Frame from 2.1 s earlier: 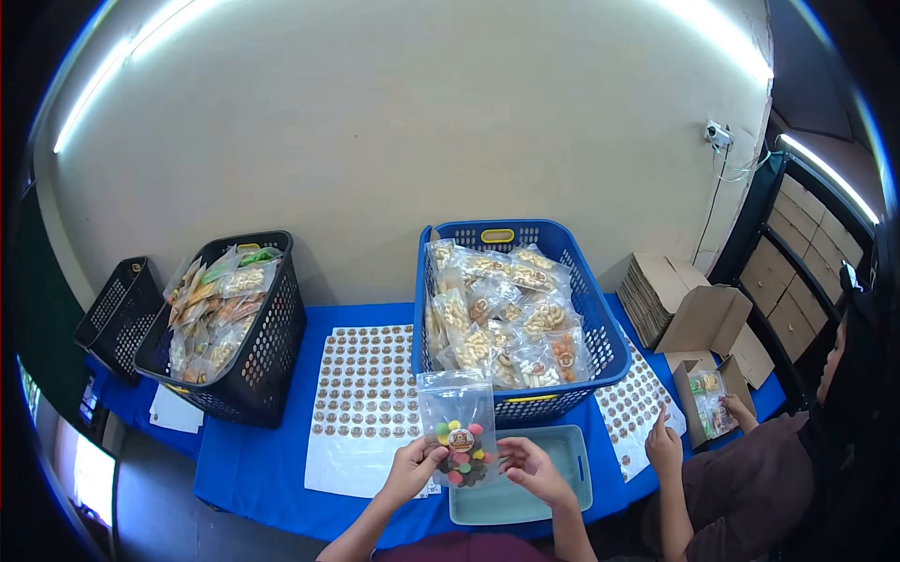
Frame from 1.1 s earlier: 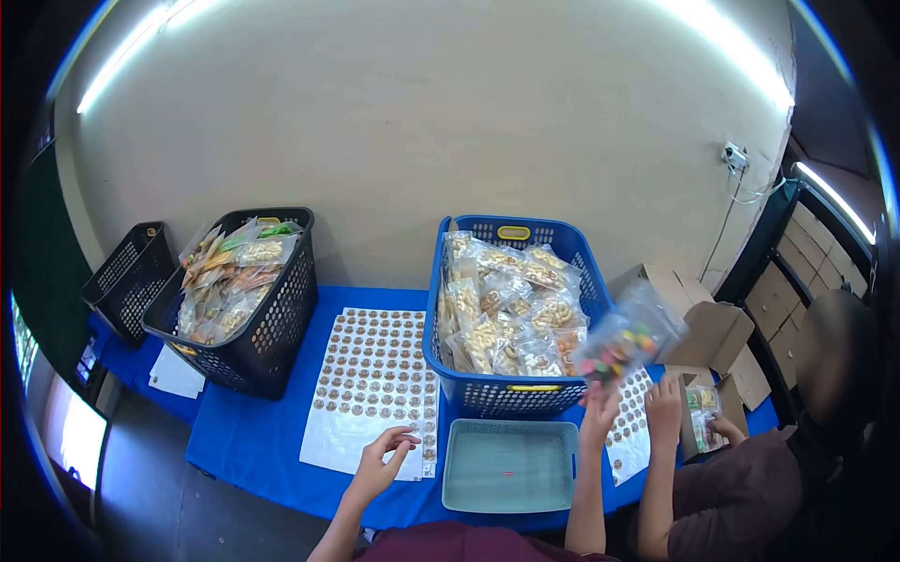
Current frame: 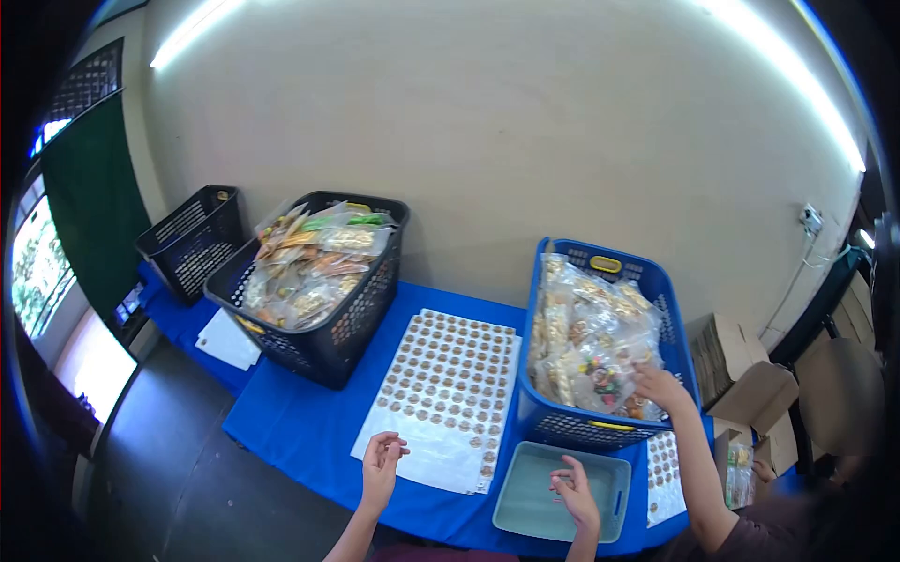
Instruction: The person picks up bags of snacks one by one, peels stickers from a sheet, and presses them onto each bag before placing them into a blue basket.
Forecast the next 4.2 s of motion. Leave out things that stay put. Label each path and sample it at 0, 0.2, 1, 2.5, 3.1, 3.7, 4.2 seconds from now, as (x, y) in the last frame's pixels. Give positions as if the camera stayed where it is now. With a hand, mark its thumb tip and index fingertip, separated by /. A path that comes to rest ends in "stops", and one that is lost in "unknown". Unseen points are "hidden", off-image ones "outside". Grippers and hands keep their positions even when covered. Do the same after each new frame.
clear bag of orange snack sticks: hidden hidden hidden (352, 359) (374, 436) (324, 410) (286, 400)
left hand: (395, 444)/(399, 438) (347, 425)/(353, 421) (252, 268)/(251, 259) (321, 388)/(330, 379) (362, 449)/(372, 448) (323, 426)/(325, 422) (290, 418)/(286, 396)
right hand: (558, 473)/(553, 476) (506, 466)/(503, 473) (443, 451)/(441, 453) (390, 481)/(394, 473) (363, 471)/(376, 459) (374, 448)/(372, 452) (469, 448)/(481, 440)

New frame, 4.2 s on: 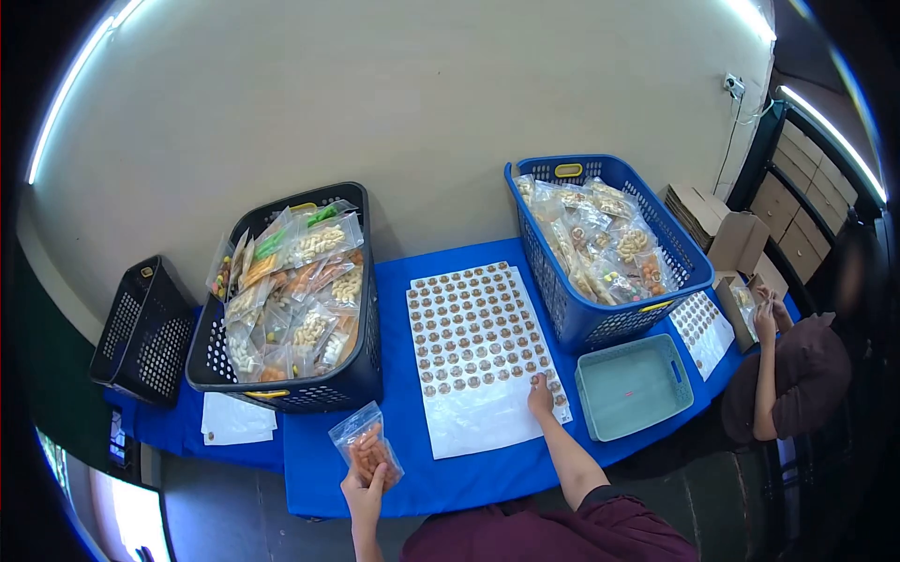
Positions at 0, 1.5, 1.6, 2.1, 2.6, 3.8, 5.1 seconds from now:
clear bag of orange snack sticks: (367, 450) (404, 433) (406, 431) (453, 404) (473, 410) (534, 429) (638, 386)
round brown logo sticker: hidden hidden (534, 391) (555, 373) (478, 419) (536, 434) (640, 390)
left hand: (384, 466)/(362, 446) (418, 454)/(405, 440) (419, 454)/(407, 440) (454, 417)/(456, 411) (460, 410)/(481, 411) (535, 445)/(533, 433) (633, 394)/(632, 394)
right hand: (532, 389)/(538, 376) (533, 391)/(534, 387) (535, 392)/(535, 389) (560, 374)/(559, 368) (490, 414)/(499, 390) (546, 419)/(547, 406) (655, 382)/(648, 375)

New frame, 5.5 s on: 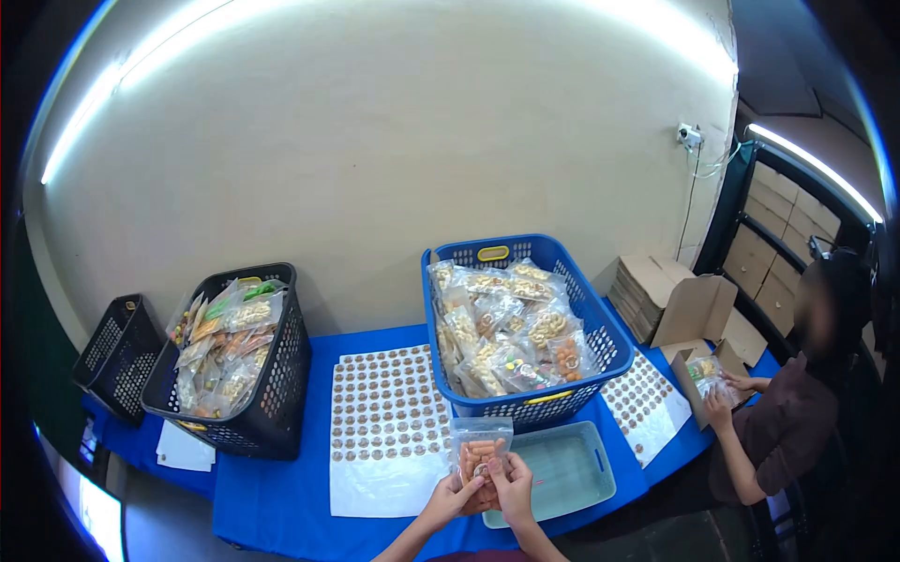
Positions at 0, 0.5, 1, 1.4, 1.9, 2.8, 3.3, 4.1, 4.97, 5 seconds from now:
clear bag of orange snack sticks: (481, 464) (442, 443) (448, 437) (437, 443) (455, 448) (453, 450) (461, 449) (447, 446) (436, 460) (436, 460)
round brown logo sticker: (481, 471) (445, 447) (449, 441) (438, 449) (457, 454) (454, 455) (462, 459) (440, 455) hidden hidden
left hand: (478, 478)/(484, 472) (444, 449)/(448, 443) (442, 441)/(450, 444) (427, 441)/(439, 448) (452, 460)/(456, 455) (450, 458)/(455, 456) (453, 458)/(459, 457) (423, 434)/(427, 429) (434, 452)/(432, 455) (433, 451)/(431, 454)
right hand: (491, 461)/(491, 457) (451, 438)/(456, 432) (452, 438)/(456, 425) (443, 454)/(446, 431) (465, 434)/(461, 433) (460, 445)/(459, 440) (465, 447)/(471, 439) (442, 465)/(457, 437) (443, 460)/(448, 453) (442, 460)/(449, 454)

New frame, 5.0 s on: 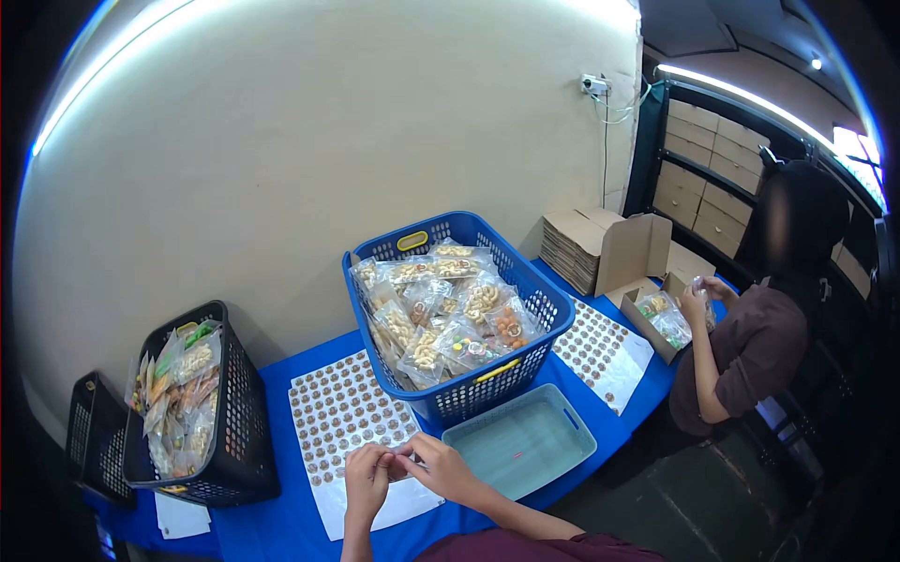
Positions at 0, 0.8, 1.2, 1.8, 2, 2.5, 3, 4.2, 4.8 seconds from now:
clear bag of orange snack sticks: (397, 462) (357, 497) (360, 518) (426, 506) (426, 514) (373, 494) (430, 499) (508, 476) (484, 469)
round brown logo sticker: hidden hidden hidden hidden hidden hidden hidden (510, 478) (467, 478)
left hand: (390, 454)/(390, 457) (314, 470)/(326, 476) (328, 483)/(344, 488) (433, 500)/(425, 489) (431, 493)/(420, 493) (371, 479)/(364, 484) (421, 473)/(415, 482) (477, 426)/(495, 435) (439, 451)/(459, 461)
right hand: (402, 461)/(407, 453) (384, 512)/(392, 505) (411, 516)/(398, 500) (430, 495)/(431, 491) (426, 492)/(424, 496) (393, 503)/(395, 500) (429, 500)/(436, 498) (523, 480)/(504, 470) (496, 479)/(500, 462)

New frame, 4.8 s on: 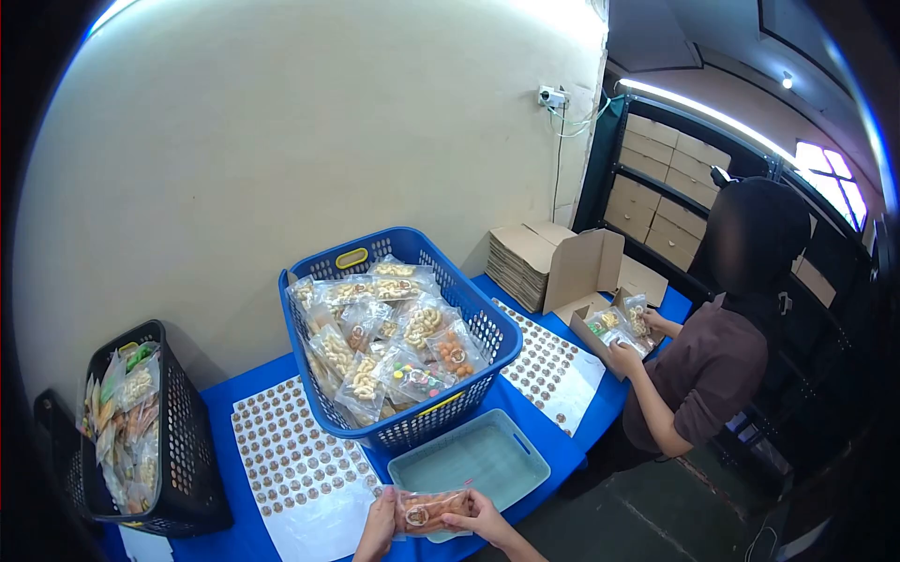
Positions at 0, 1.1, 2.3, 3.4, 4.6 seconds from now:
clear bag of orange snack sticks: (432, 510) (534, 391) (324, 422) hidden hidden
clear bag of pale curved snacks: (136, 385) (136, 385) (136, 385) (138, 398) (272, 555)
round brown logo sticker: (416, 516) (550, 386) hidden hidden hidden
left hand: (384, 489)/(406, 497) (304, 536)/(310, 527) (106, 442)/(109, 434) (140, 417)/(123, 394) (236, 559)/(228, 540)
right hand: (446, 517)/(449, 499) (552, 435)/(559, 412) outside/(306, 560) outside (273, 558)/(278, 550)

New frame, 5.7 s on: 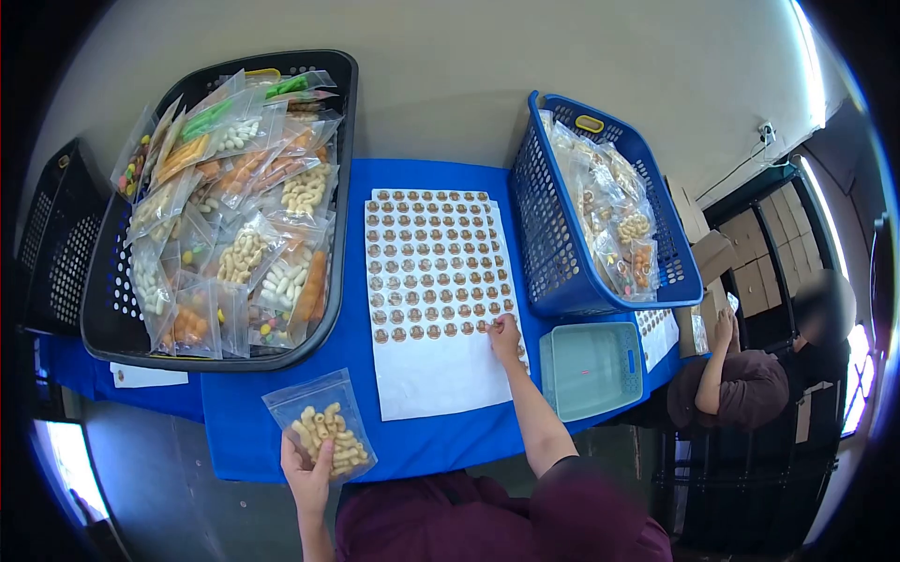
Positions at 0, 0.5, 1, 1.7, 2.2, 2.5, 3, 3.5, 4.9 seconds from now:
clear bag of pale curved snacks: (322, 429) (333, 426) (419, 428) (579, 378) (571, 405) (610, 368) (649, 361) (644, 359) (660, 373)
round brown logo sticker: (495, 326) (495, 326) (495, 326) (557, 368) (646, 361) (659, 359) (669, 354) (665, 347) (645, 378)
left hand: (328, 440)/(308, 418) (338, 438)/(318, 419) (415, 437)/(396, 416) (574, 389)/(559, 367) (567, 411)/(546, 390) (603, 382)/(576, 357) (637, 370)/(619, 345) (632, 366)/(615, 343) (642, 381)/(619, 356)
right hand: (488, 326)/(500, 322) (488, 329)/(497, 327) (488, 349)/(490, 345) (558, 370)/(551, 366) (649, 362)/(649, 356) (663, 361)/(664, 356) (673, 362)/(672, 357) (663, 361)/(666, 351) (654, 376)/(664, 360)

